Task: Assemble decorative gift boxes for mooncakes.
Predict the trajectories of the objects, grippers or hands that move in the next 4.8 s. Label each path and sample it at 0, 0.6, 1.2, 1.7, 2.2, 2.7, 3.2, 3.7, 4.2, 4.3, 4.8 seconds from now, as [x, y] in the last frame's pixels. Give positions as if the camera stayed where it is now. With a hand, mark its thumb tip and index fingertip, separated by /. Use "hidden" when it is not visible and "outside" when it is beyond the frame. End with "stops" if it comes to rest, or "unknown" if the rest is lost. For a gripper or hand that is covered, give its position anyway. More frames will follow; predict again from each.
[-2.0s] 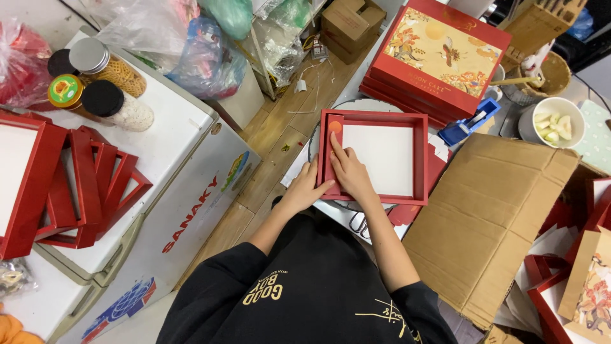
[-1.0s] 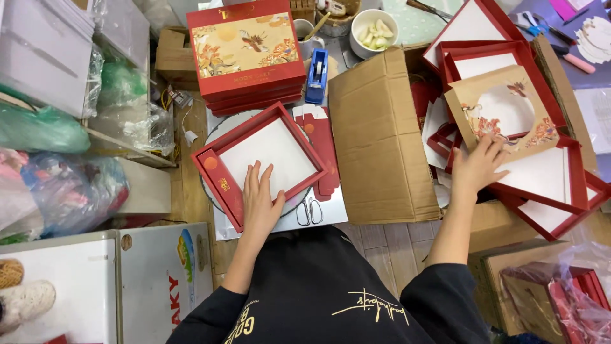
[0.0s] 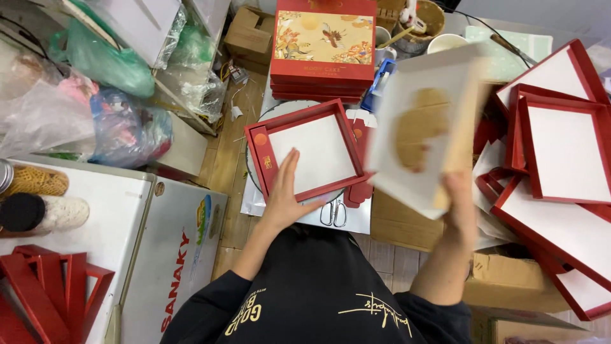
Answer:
beige floral insert with round window: [425, 129] [295, 141] [303, 144] [308, 150] [314, 153] [321, 153] [321, 158] stops
red and gold mooncake box lid: [565, 153] [565, 153] [565, 153] [565, 153] [565, 153] [565, 153] [565, 153] [565, 153] [565, 153] [565, 153] outside
left hand: [325, 203]/[296, 151] [308, 197]/[283, 161] [290, 191]/[272, 156] [289, 193]/[277, 156] [293, 193]/[282, 158] [289, 183]/[289, 164] [299, 191]/[289, 170] [302, 192]/[292, 167] [298, 195]/[318, 146] [299, 195]/[317, 149] [300, 193]/[314, 155]
right hand: [444, 174]/[444, 140] [333, 146]/[332, 126] [321, 100]/[326, 102] [333, 104]/[343, 109] [333, 109]/[343, 111] [339, 111]/[341, 107] [356, 116]/[358, 120] [348, 126]/[355, 110] [453, 141]/[473, 120] [519, 161]/[541, 150] [544, 161]/[564, 156]

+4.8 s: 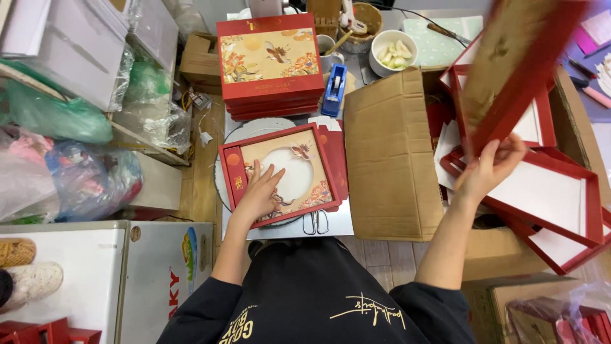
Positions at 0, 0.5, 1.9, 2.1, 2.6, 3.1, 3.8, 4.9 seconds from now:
red box base with narrow side compartment: [279, 174] [307, 184] hidden hidden hidden hidden hidden hidden
beige floral insert with round window: [285, 173] [315, 190] hidden hidden hidden hidden hidden hidden
red and gold mooncake box lid: [516, 67] [254, 172] [293, 175] [295, 175] [297, 171] [299, 139] [268, 149] [274, 32]
left hand: [277, 210]/[284, 170] [222, 188]/[204, 172] [248, 170]/[238, 147] [251, 168]/[239, 147] [261, 157]/[239, 142] [222, 162]/[214, 146] [164, 184]/[179, 164] [255, 165]/[264, 160]
right hand: [493, 138]/[510, 130] [288, 230]/[281, 225] [324, 114]/[331, 113] [325, 112]/[328, 118] [339, 175]/[343, 162] [364, 162]/[360, 146] [337, 139]/[326, 133] [466, 196]/[470, 190]

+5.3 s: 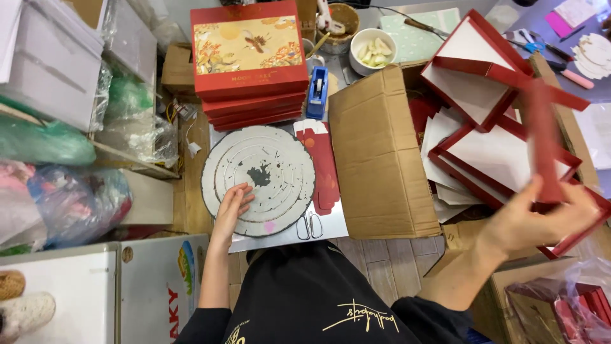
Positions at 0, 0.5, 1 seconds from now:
red box tray with white interior: [544, 143] [507, 83] [426, 127]
left hand: [239, 190]/[247, 185] [237, 195]/[245, 189] [219, 209]/[218, 199]
right hand: [528, 193]/[551, 192] [459, 137]/[466, 144] [318, 151]/[318, 141]

